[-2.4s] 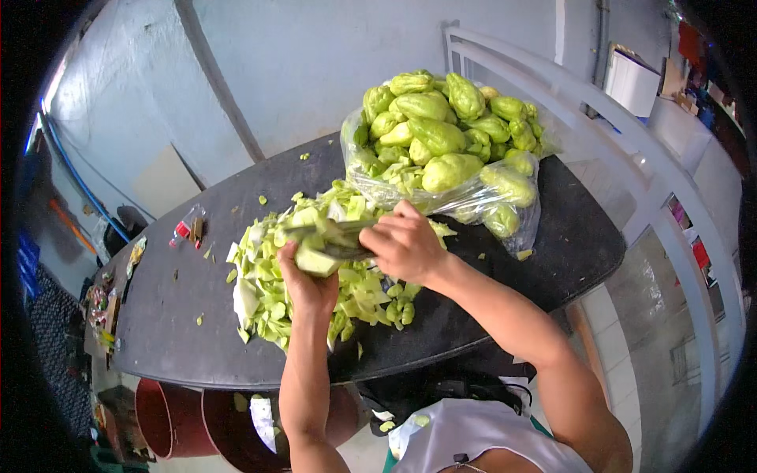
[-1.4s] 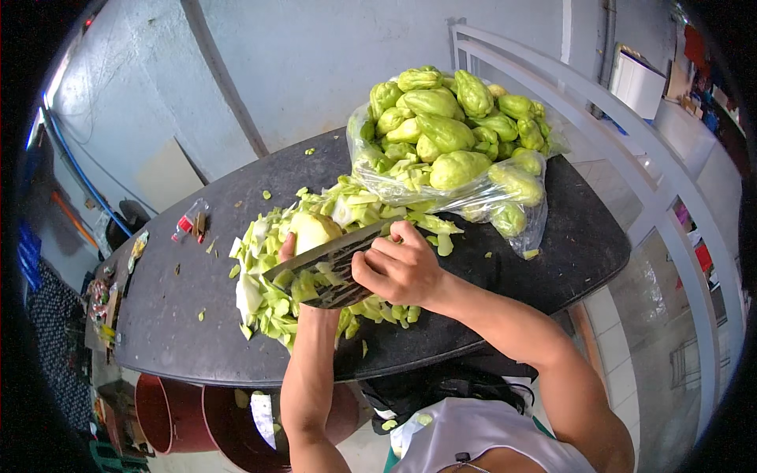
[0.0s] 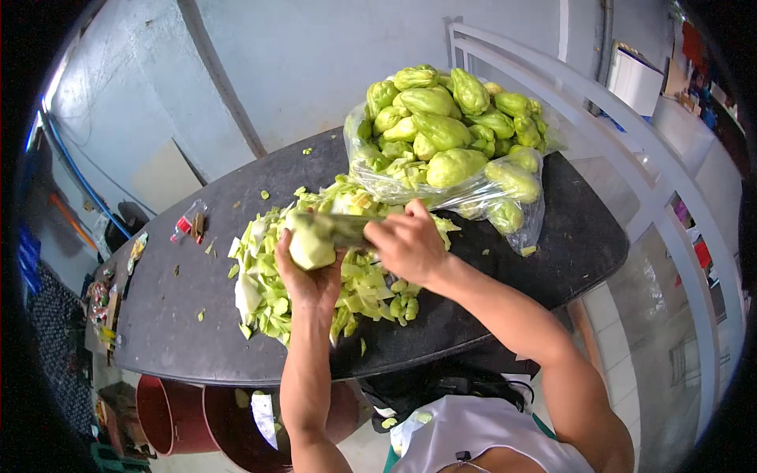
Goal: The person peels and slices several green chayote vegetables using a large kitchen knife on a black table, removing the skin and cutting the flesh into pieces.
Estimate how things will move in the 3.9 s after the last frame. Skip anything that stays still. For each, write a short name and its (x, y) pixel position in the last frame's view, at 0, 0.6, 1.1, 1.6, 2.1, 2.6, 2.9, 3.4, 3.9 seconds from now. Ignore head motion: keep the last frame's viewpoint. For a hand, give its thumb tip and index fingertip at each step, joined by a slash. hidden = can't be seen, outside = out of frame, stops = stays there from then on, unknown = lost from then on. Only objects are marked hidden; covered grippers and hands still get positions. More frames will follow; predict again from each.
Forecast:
large kitchen knife with wooden handle: (341, 229) (336, 232) (335, 263) (341, 228) (340, 230) (326, 271) (322, 278) (336, 239) (329, 276)
left hand: (278, 236)/(302, 217) (289, 234)/(318, 217) (274, 238)/(307, 221) (274, 239)/(297, 219) (279, 235)/(302, 218) (277, 241)/(305, 225) (272, 246)/(298, 227) (277, 242)/(304, 219) (271, 246)/(301, 221)
right hand: (378, 237)/(376, 238) (382, 237)/(377, 237) (369, 261)/(368, 258) (378, 234)/(376, 234) (377, 244)/(375, 236) (360, 273)/(362, 269) (354, 273)/(357, 271) (371, 243)/(369, 240) (364, 269)/(370, 270)

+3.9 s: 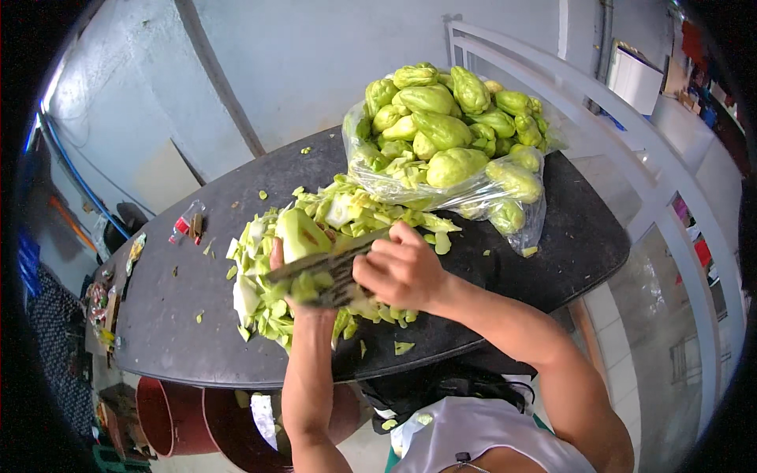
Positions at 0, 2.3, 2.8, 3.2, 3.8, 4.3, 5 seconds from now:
large kitchen knife with wooden handle: (328, 273) (332, 257) (342, 233) (346, 222) (351, 219) (355, 209) (339, 255)
right hand: (363, 266)/(370, 267) (373, 253)/(374, 251) (380, 237)/(379, 237) (385, 236)/(382, 227) (382, 231)/(387, 235) (396, 219)/(385, 213) (374, 249)/(373, 244)

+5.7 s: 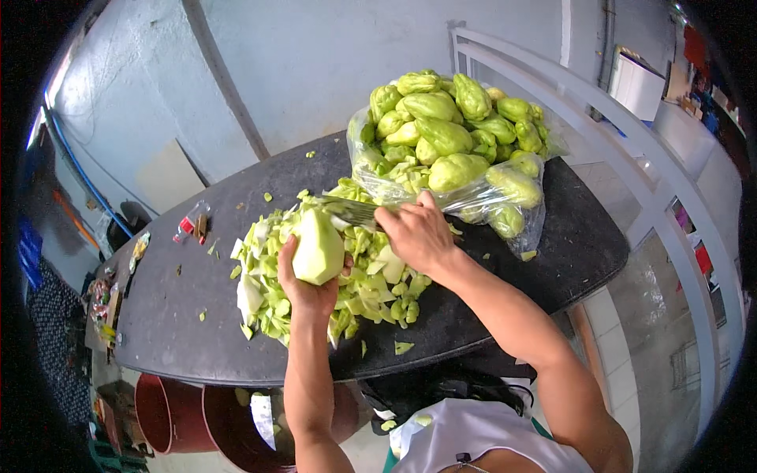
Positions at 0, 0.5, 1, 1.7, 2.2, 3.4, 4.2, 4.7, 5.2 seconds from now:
large kitchen knife with wooden handle: (352, 213) (355, 215) (356, 213) (363, 204) (340, 205) (359, 219) (400, 194) (400, 195) (396, 201)
peeled chayote: (317, 248) (310, 251) (318, 251) (314, 241) (307, 201) (330, 220) (364, 210) (371, 214) (387, 203)
left hand: (285, 240)/(313, 225) (278, 239)/(312, 225) (287, 238)/(311, 229) (287, 230)/(306, 220) (278, 190)/(294, 181) (293, 196)/(300, 197) (340, 183)/(357, 185) (352, 186)/(370, 200) (341, 189)/(380, 185)
right hand: (389, 226)/(385, 226) (392, 227)/(388, 224) (391, 225)/(385, 220) (384, 225)/(394, 224) (361, 230)/(368, 229) (367, 244)/(377, 241) (387, 238)/(388, 220) (388, 244)/(388, 220) (381, 245)/(381, 214)

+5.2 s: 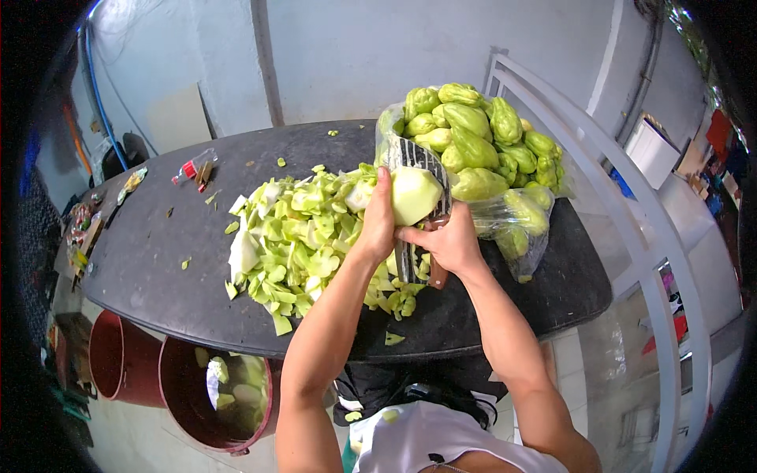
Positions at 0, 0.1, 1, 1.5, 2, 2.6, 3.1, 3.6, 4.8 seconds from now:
large kitchen knife with wooden handle: (426, 195) (428, 196) (433, 206) (438, 191) (416, 214) (435, 188) (413, 191) (348, 233) (393, 185)
peeled chayote: (413, 195) (412, 194) (364, 179) (363, 185) (359, 180) (403, 204) (352, 188) (318, 189) (367, 171)
peeled chayote half: hidden hidden (414, 202) (403, 240) stops
left hand: (376, 169)/(408, 177) (376, 168)/(415, 178) (356, 171)/(352, 168) (339, 176)/(363, 163) (336, 156)/(365, 149) (383, 175)/(405, 177) (318, 172)/(350, 158) (273, 186)/(304, 160) (374, 186)/(367, 144)
right hand: (400, 232)/(407, 203) (401, 232)/(408, 205) (420, 208)/(431, 198) (442, 187)/(444, 197) (422, 204)/(428, 218) (441, 185)/(442, 203) (420, 214)/(433, 224) (383, 257)/(386, 251) (409, 214)/(415, 209)

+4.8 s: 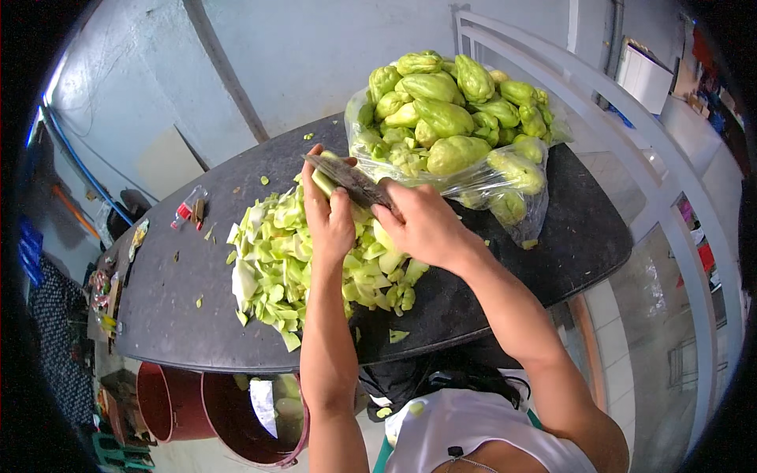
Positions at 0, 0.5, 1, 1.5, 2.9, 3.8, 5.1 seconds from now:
large kitchen knife with wooden handle: (355, 183) (399, 168) (418, 154) (419, 146) (404, 189) (395, 215) (406, 185)
peeled chayote: (328, 176) (341, 198) (192, 372) hidden hidden hidden hidden
peeled chayote half: (386, 231) (386, 231) (386, 231) (386, 231) (350, 186) (331, 189) (353, 194)
left hand: (338, 189)/(320, 148) (333, 190)/(344, 157) (191, 365)/(185, 357) (297, 405)/(300, 399) (320, 169)/(345, 159) (296, 178)/(327, 157) (321, 184)/(337, 171)
right hand: (379, 209)/(385, 202) (410, 177)/(420, 175) (428, 162)/(440, 166) (423, 148)/(434, 156) (416, 186)/(424, 200) (401, 205)/(413, 216) (411, 182)/(419, 195)

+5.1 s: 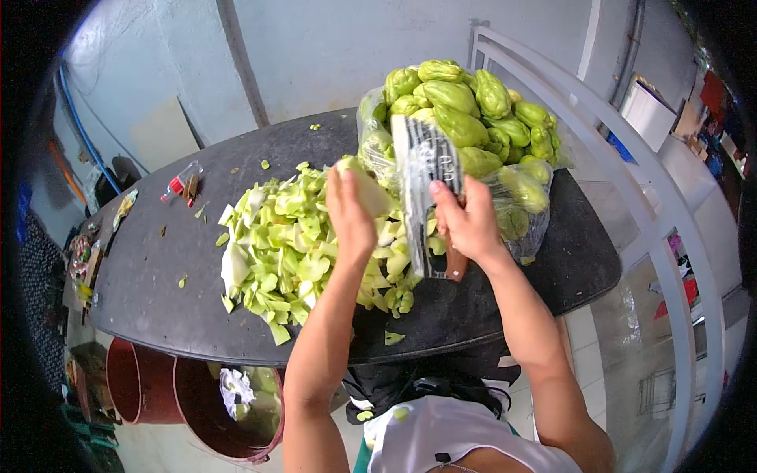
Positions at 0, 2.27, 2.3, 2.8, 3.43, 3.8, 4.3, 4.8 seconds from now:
large kitchen knife with wooden handle: (425, 187) (415, 197) (415, 198) (413, 189) (380, 198) (342, 239) (342, 245) (341, 233)
peeled chayote half: (365, 189) (371, 206) (374, 208) (393, 206) (341, 188) (323, 194) (314, 197) (331, 196)
left hand: (337, 173)/(351, 163) (334, 182)/(365, 172) (339, 184)/(369, 174) (379, 183)/(380, 171) (304, 181)/(328, 161) (279, 200)/(302, 169) (266, 206)/(287, 171) (284, 207)/(304, 173)
right hand: (431, 184)/(435, 199) (420, 202)/(427, 209) (420, 202)/(427, 209) (414, 200)/(420, 204) (398, 222)/(411, 221) (382, 261)/(386, 256) (380, 268)/(385, 261) (376, 261)/(381, 253)

